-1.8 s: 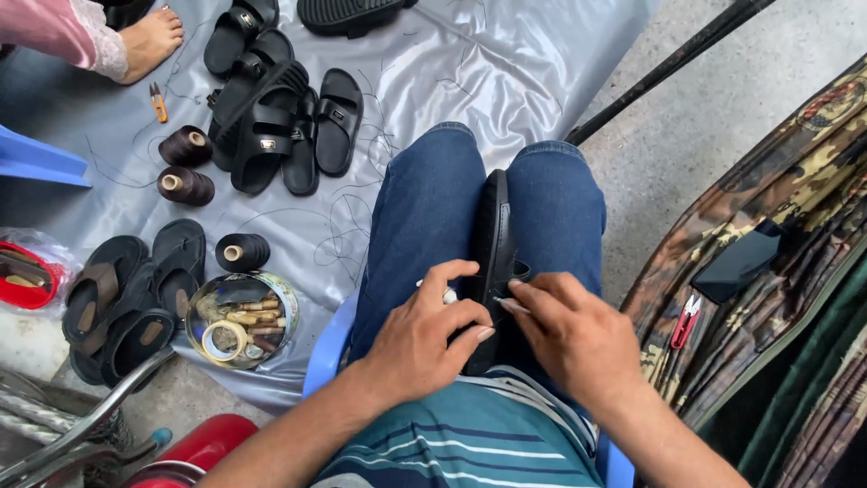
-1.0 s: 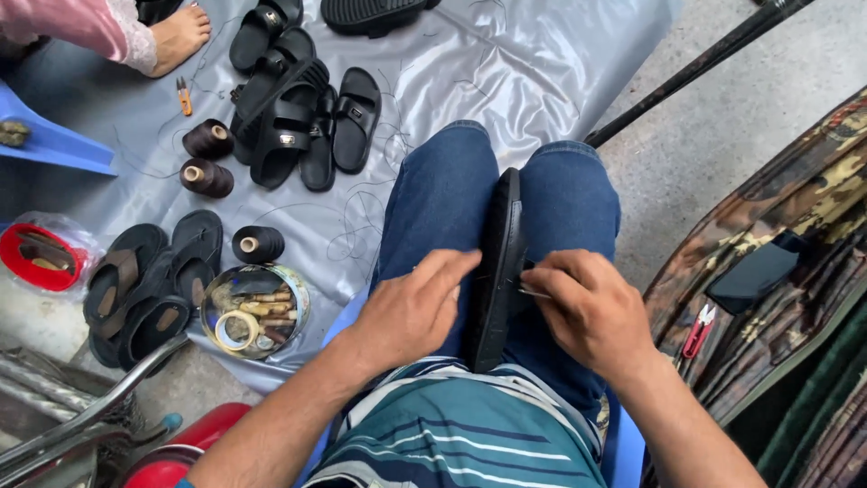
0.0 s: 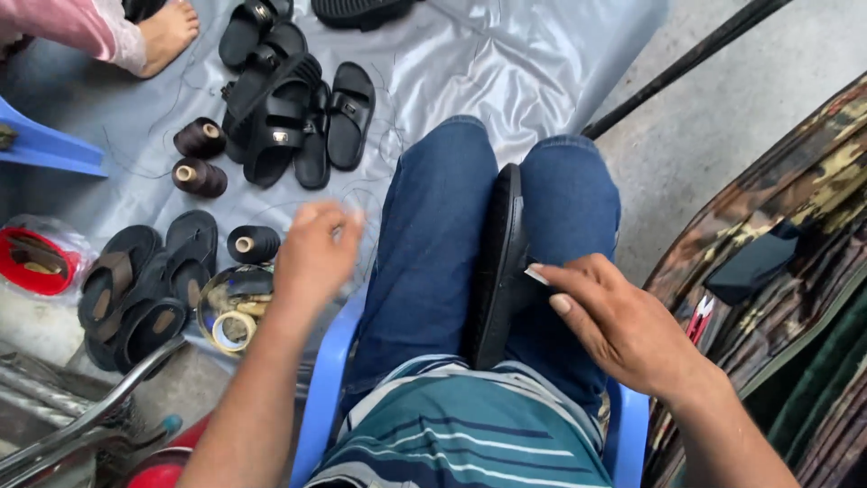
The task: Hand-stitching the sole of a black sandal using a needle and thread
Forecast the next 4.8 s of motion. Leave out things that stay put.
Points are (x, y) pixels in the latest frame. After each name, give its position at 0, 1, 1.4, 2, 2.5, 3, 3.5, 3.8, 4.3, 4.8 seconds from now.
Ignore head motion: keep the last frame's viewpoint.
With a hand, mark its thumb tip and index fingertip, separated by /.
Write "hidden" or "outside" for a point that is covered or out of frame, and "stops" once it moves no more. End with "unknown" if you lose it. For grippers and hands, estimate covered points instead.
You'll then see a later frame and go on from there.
wooden-handled stitching awl: (553, 283) hidden hidden (532, 274) (548, 273) hidden hidden hidden hidden (562, 279)
black stitching thread: hidden hidden hidden hidden (482, 282) (523, 274) (566, 265) (533, 267) (521, 273) (509, 279)
left hand: (365, 208)/(370, 229) (495, 291)/(495, 269) (498, 292)/(498, 270) (502, 293)/(504, 277) (445, 293)/(455, 293) (489, 283)/(514, 256) (535, 298)/(540, 258) (522, 270)/(528, 263) (502, 305)/(510, 300) (479, 288)/(487, 273)
right hand: (557, 295)/(537, 267) (551, 285)/(514, 263) (557, 294)/(516, 267) (539, 283)/(523, 270) (547, 285)/(533, 264) (542, 290)/(528, 264) (618, 308)/(579, 251) (541, 284)/(530, 263) (551, 301)/(548, 295) (550, 276)/(546, 265)

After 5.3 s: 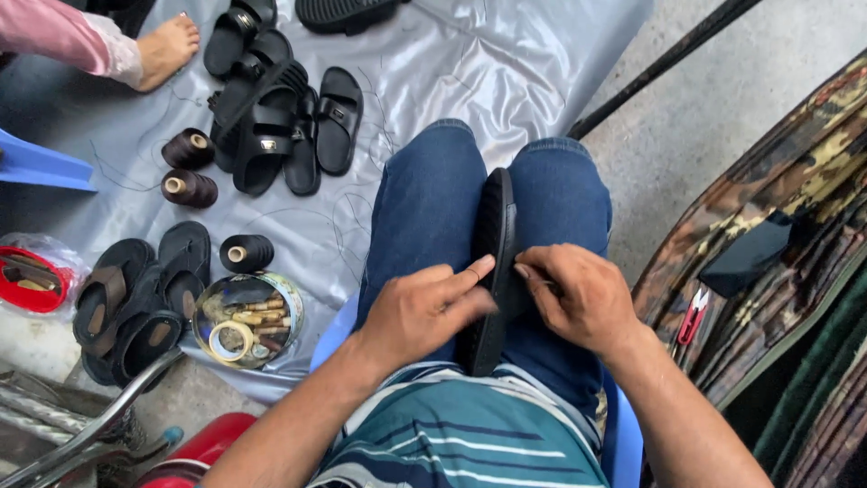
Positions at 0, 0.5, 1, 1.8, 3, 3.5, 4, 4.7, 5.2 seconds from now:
black sandal with ribbed sole: (493, 268) (490, 270) (492, 268) (491, 267) (487, 263) (489, 267) (490, 263) (494, 267) (498, 248)
wooden-handled stitching awl: (553, 287) (538, 272) hidden hidden hidden hidden hidden hidden hidden
black stitching thread: hidden hidden hidden hidden hidden (544, 259) (508, 274) (548, 248) hidden
left hand: (488, 309)/(488, 265) (389, 231)/(380, 226) (494, 290)/(491, 267) (492, 301)/(490, 279) (469, 273)/(471, 244) (506, 294)/(512, 244) (494, 270)/(499, 260) (454, 294)/(483, 271) (460, 342)/(487, 344)
right hand: (522, 267)/(518, 260) (551, 284)/(527, 258) (552, 280)/(510, 262) (539, 289)/(509, 266) (523, 284)/(508, 256) (605, 292)/(565, 235) (524, 280)/(519, 277) (621, 237)/(618, 201) (529, 252)/(524, 239)

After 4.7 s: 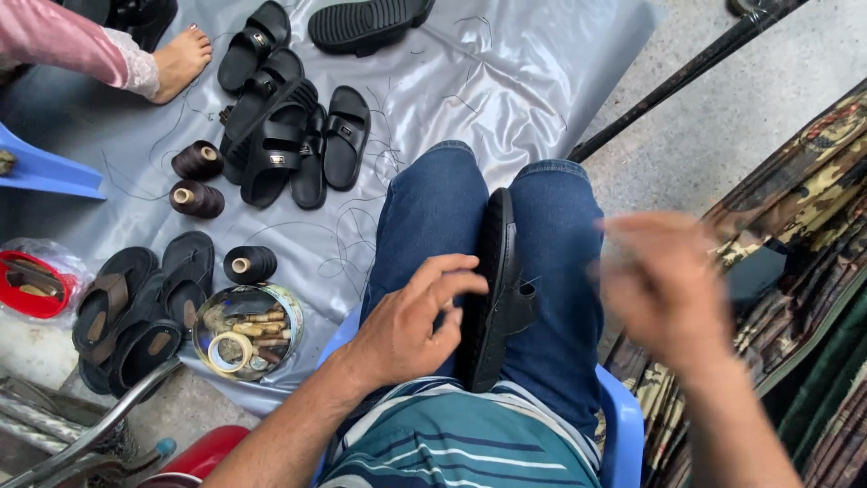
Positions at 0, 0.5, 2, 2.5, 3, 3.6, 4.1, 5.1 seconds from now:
black sandal with ribbed sole: (496, 289) (500, 270) (492, 286) (499, 280) (494, 281) (496, 287) stops
wooden-handled stitching awl: hidden hidden hidden hidden (544, 281) (570, 294) (592, 304) (564, 295)
black stitching thread: (549, 271) hidden hidden hidden (484, 288) (515, 286) (543, 284) (497, 304)
left hand: (457, 314)/(486, 292) (464, 363)/(490, 365) (497, 307)/(491, 279) (503, 311)/(502, 287) (463, 303)/(471, 299) (475, 295)/(527, 261) (523, 290)/(529, 281) (469, 297)/(489, 272)
right hand: (620, 262)/(617, 228) (531, 274)/(526, 262) (552, 296)/(513, 271) (545, 294)/(522, 277) (539, 296)/(528, 276) (545, 303)/(524, 273) (589, 320)/(558, 258) (545, 297)/(541, 275)

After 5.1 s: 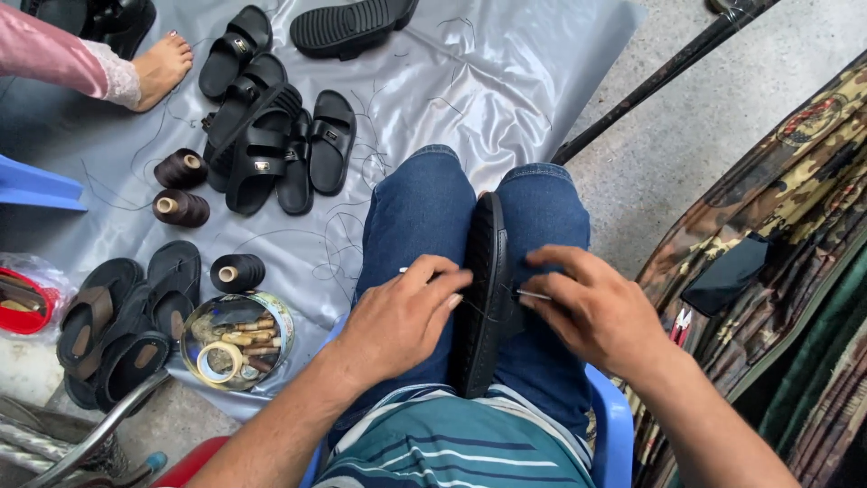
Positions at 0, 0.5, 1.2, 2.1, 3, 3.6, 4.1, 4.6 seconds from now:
wooden-handled stitching awl: (549, 298) (552, 290) hidden (534, 283) (548, 286) (556, 289) (562, 285) (562, 285)
left hand: (455, 303)/(474, 277) (483, 326)/(486, 267) (340, 228)/(343, 256) (494, 305)/(486, 276) (497, 307)/(490, 283) (487, 305)/(493, 286) (463, 305)/(470, 295) (461, 306)/(472, 300)
right hand: (530, 300)/(526, 278) (517, 272)/(513, 267) (712, 324)/(712, 307) (553, 287)/(511, 268) (541, 292)/(511, 269) (530, 296)/(519, 270) unknown

